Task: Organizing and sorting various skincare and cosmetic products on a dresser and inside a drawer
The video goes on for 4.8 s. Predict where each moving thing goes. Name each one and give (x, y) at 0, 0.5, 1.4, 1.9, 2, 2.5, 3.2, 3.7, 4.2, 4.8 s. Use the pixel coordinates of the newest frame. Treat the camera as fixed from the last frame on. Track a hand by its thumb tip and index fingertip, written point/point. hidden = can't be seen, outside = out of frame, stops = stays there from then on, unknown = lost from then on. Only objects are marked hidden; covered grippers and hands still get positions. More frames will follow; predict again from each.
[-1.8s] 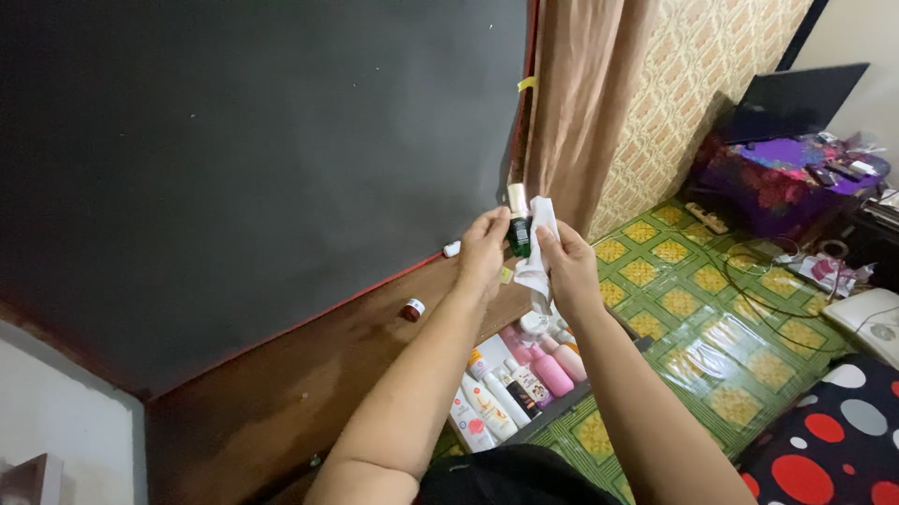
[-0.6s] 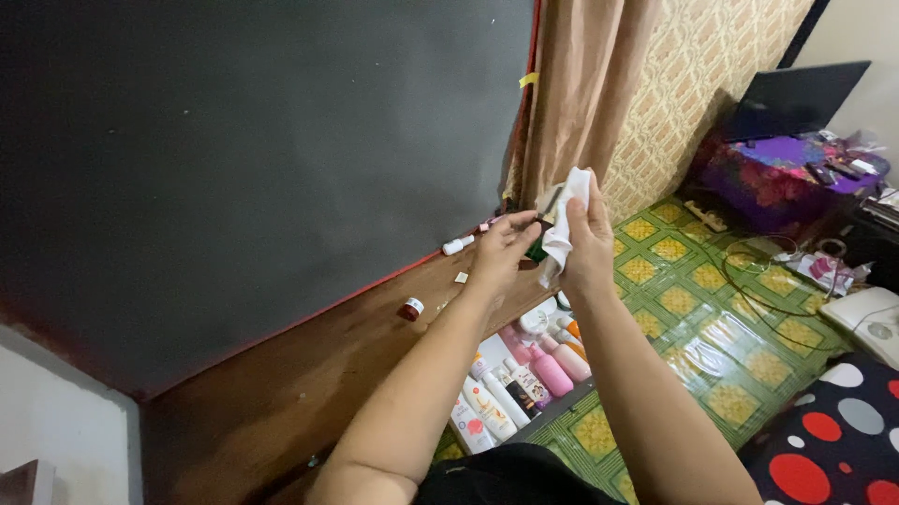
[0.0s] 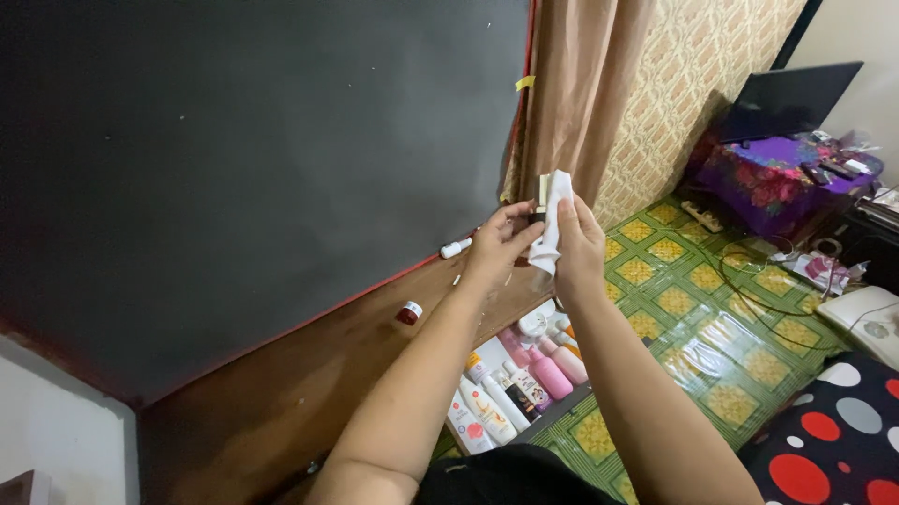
white tissue wipe: (553, 222) (554, 228) (544, 235) (557, 216) (561, 209) (543, 232) (556, 236) (556, 229) (567, 235) (554, 237)
left hand: (536, 227)/(533, 208) (531, 209)/(528, 185) (527, 210)/(529, 189) (540, 223)/(544, 200) (542, 226)/(545, 202) (530, 203)/(521, 190) (537, 218)/(530, 220) (535, 208)/(528, 219) (545, 230)/(540, 208) (536, 216)/(532, 218)
right hand: (565, 200)/(550, 188) (572, 200)/(563, 180) (567, 204)/(550, 190) (565, 187)/(563, 166) (568, 184)/(561, 167) (551, 205)/(547, 181) (568, 197)/(563, 199) (573, 193)/(565, 190) (582, 191)/(562, 198) (564, 201)/(550, 203)

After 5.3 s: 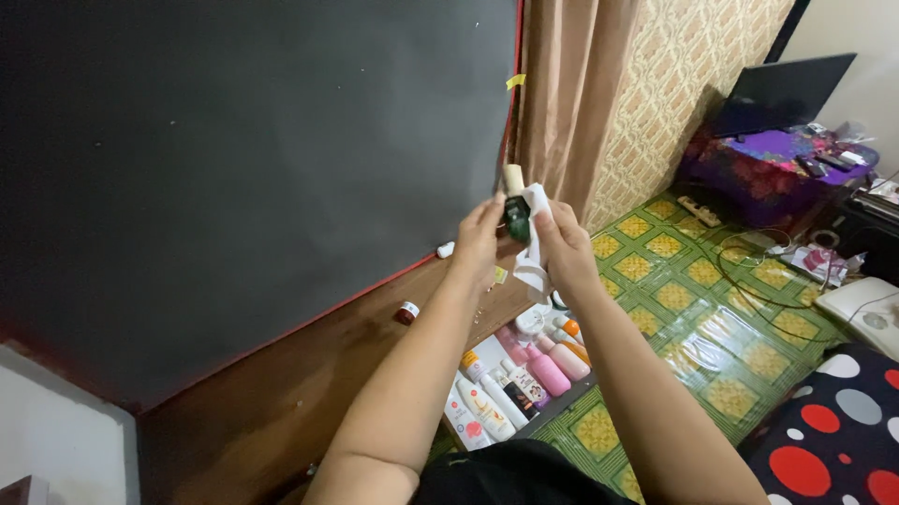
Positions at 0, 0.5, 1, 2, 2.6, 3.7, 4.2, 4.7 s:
green glass bottle with gold cap: (515, 205) (542, 256) (542, 238) (539, 201) (539, 216) (526, 213) (523, 231) (506, 222)
white tissue wipe: (534, 240) (560, 211) (569, 216) (545, 235) (553, 216) (547, 224) (567, 211) (522, 198)
left hand: (498, 197)/(510, 202) (547, 241)/(546, 225) (536, 238)/(521, 219) (530, 205)/(531, 188) (532, 217)/(532, 199) (521, 211)/(523, 207) (519, 220)/(519, 207) (508, 203)/(518, 201)
right hand: (540, 216)/(527, 207) (566, 181)/(559, 187) (583, 182)/(575, 172) (568, 201)/(564, 178) (562, 190)/(538, 188) (563, 187)/(552, 194) (581, 183)/(580, 186) (529, 218)/(531, 190)

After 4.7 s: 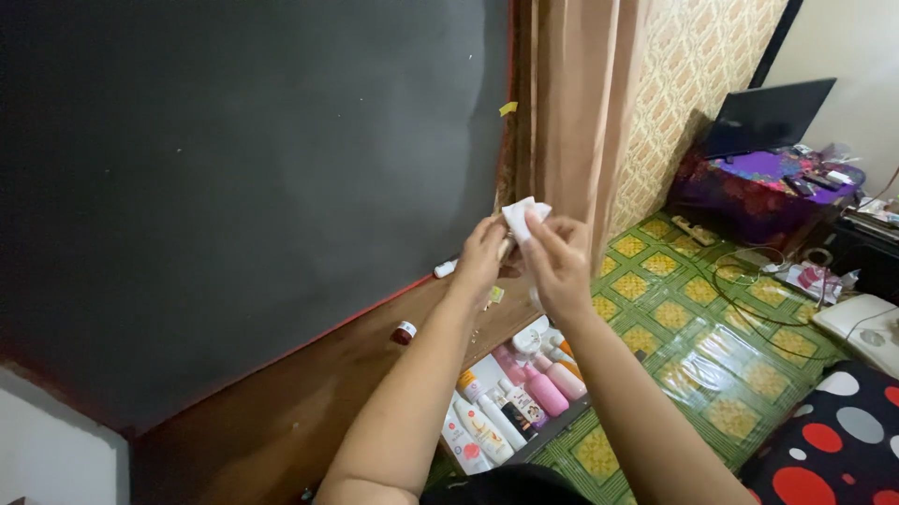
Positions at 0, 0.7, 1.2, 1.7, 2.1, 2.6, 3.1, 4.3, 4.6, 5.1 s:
green glass bottle with gold cap: (508, 244) (533, 256) (531, 257) (534, 261) (523, 256) (535, 237) (526, 261) (527, 237) (517, 226) (508, 225)
white tissue wipe: (524, 222) (556, 260) (550, 246) (554, 261) (551, 271) (556, 266) (541, 251) (550, 272) (535, 269) (534, 280)
left hand: (510, 226)/(519, 223) (525, 239)/(538, 253) (528, 233)/(540, 246) (523, 237)/(536, 254) (516, 230)/(522, 242) (532, 246)/(527, 235) (518, 244)/(521, 236) (525, 249)/(518, 221) (521, 243)/(516, 225) (508, 236)/(497, 219)
right hand: (531, 241)/(533, 214) (560, 215)/(548, 211) (556, 226)/(549, 216) (554, 226)/(541, 225) (557, 228)/(536, 225) (566, 225)/(548, 228) (540, 222)/(537, 206) (551, 225)/(539, 219) (551, 227)/(537, 225) (538, 243)/(527, 235)

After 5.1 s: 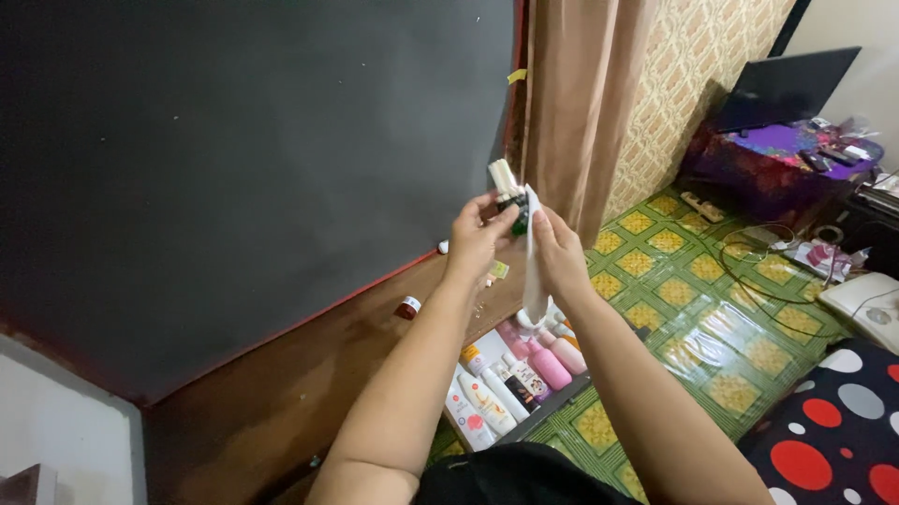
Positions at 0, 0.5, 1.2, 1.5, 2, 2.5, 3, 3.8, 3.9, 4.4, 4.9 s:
green glass bottle with gold cap: (510, 198) (496, 204) (495, 243) (505, 263) (498, 267) (482, 270) (487, 279) (472, 261) (470, 268) (463, 375) (441, 418)
white tissue wipe: (534, 254) (524, 266) (518, 272) (517, 237) (515, 272) (499, 310) (506, 312) (507, 304) (506, 308) (499, 411) (497, 471)
left hand: (509, 208)/(499, 192) (502, 216)/(498, 201) (489, 246)/(479, 230) (515, 268)/(501, 241) (498, 279)/(486, 256) (474, 277)/(467, 263) (486, 287)/(484, 271) (473, 272)/(454, 262) (471, 279)/(455, 272) (468, 386)/(453, 379) (445, 430)/(434, 426)
right hand: (539, 215)/(528, 208) (530, 225)/(519, 218) (514, 232)/(501, 227) (511, 210)/(504, 212) (519, 225)/(502, 232) (500, 270)/(488, 265) (504, 274)/(493, 268) (500, 272)/(488, 272) (495, 280)/(486, 272) (482, 381)/(480, 384) (467, 441)/(454, 418)

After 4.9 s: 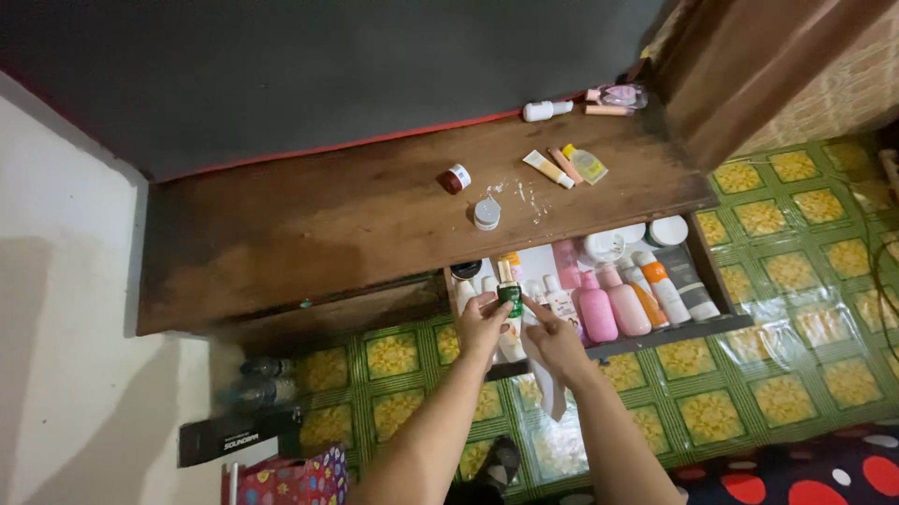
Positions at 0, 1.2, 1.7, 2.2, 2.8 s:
left hand: (509, 306)/(498, 296) (501, 286)/(489, 283) (501, 286)/(492, 280) (498, 290)/(498, 279) (500, 297)/(500, 274)
right hand: (528, 330)/(524, 302) (515, 307)/(510, 282) (515, 307)/(510, 275) (516, 302)/(513, 275) (525, 295)/(524, 273)

